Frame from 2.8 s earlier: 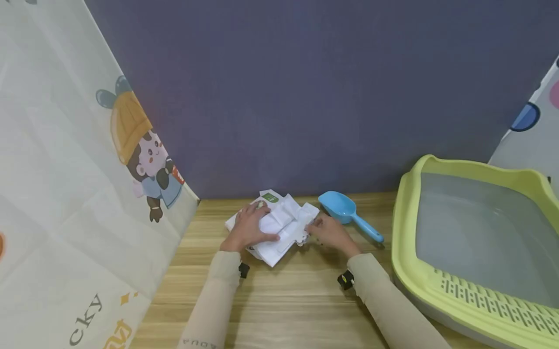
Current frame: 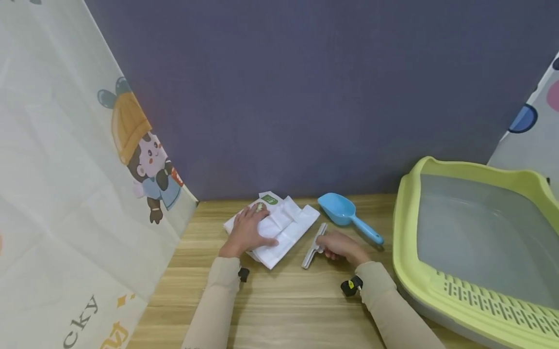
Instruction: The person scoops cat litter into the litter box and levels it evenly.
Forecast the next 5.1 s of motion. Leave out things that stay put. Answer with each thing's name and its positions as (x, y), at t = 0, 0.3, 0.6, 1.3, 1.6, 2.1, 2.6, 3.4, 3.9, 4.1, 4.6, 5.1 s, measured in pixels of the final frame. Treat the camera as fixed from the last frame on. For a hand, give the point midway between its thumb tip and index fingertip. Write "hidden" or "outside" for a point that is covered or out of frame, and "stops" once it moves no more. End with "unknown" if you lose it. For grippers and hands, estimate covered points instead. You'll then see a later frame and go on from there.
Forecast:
white bag clip: (315, 245) (320, 242) (321, 234) (324, 224) stops
blue plastic scoop: (345, 213) (345, 213) (345, 213) (345, 213) (345, 213) (345, 214) (348, 212) (341, 211) (330, 198) (326, 192) (331, 183) (324, 194)
right hand: (324, 250) (326, 243) (331, 234) (334, 221) (350, 213) (357, 219) (358, 225) (347, 222) (341, 211) (340, 205) (347, 195) (343, 206)

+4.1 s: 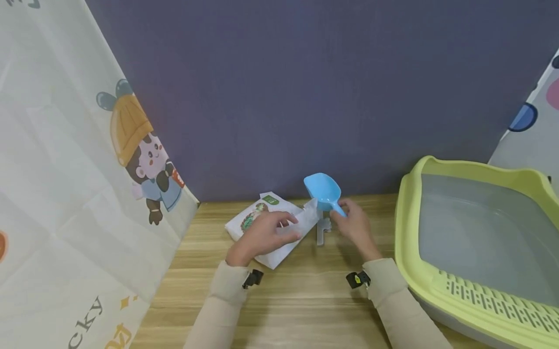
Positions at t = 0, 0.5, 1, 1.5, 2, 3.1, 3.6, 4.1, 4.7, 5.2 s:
blue plastic scoop: (326, 195) (331, 186) (323, 198) (323, 206) (328, 207) (334, 229) (328, 241) (325, 243) (321, 235) (315, 238)
left hand: (301, 231) (308, 233) (288, 230) (295, 240) (304, 256) (295, 242) (297, 243) (296, 241) (292, 240) (288, 234)
right hand: (339, 209) (346, 198) (341, 210) (342, 215) (350, 217) (354, 234) (348, 244) (341, 244) (335, 237) (329, 239)

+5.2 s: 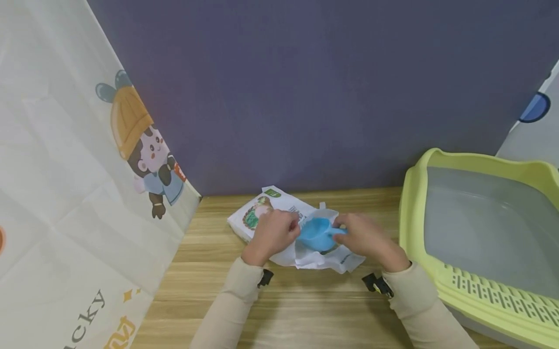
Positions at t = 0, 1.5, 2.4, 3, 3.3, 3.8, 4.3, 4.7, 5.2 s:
blue plastic scoop: (321, 235) (325, 238) (321, 237) (315, 233) (314, 232) (312, 229) (310, 228) (309, 227) (309, 222)
left hand: (294, 230) (293, 229) (294, 229) (292, 227) (292, 225) (290, 221) (290, 220) (289, 220) (287, 216)
right hand: (337, 236) (343, 243) (339, 243) (330, 241) (327, 236) (324, 230) (321, 231) (319, 230) (326, 232)

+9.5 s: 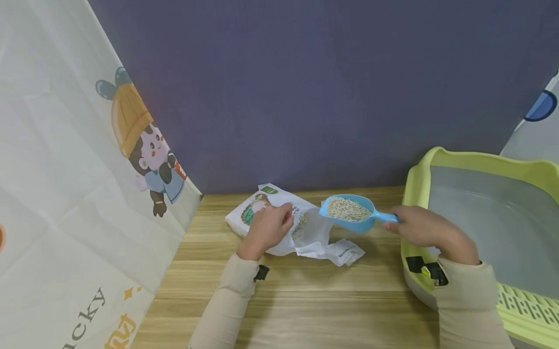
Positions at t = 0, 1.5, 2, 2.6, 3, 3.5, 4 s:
blue plastic scoop: (355, 213) (360, 188) (373, 184) (386, 178) (390, 177) (412, 179) (450, 183)
right hand: (393, 228) (392, 212) (402, 206) (415, 199) (420, 198) (445, 201) (488, 211)

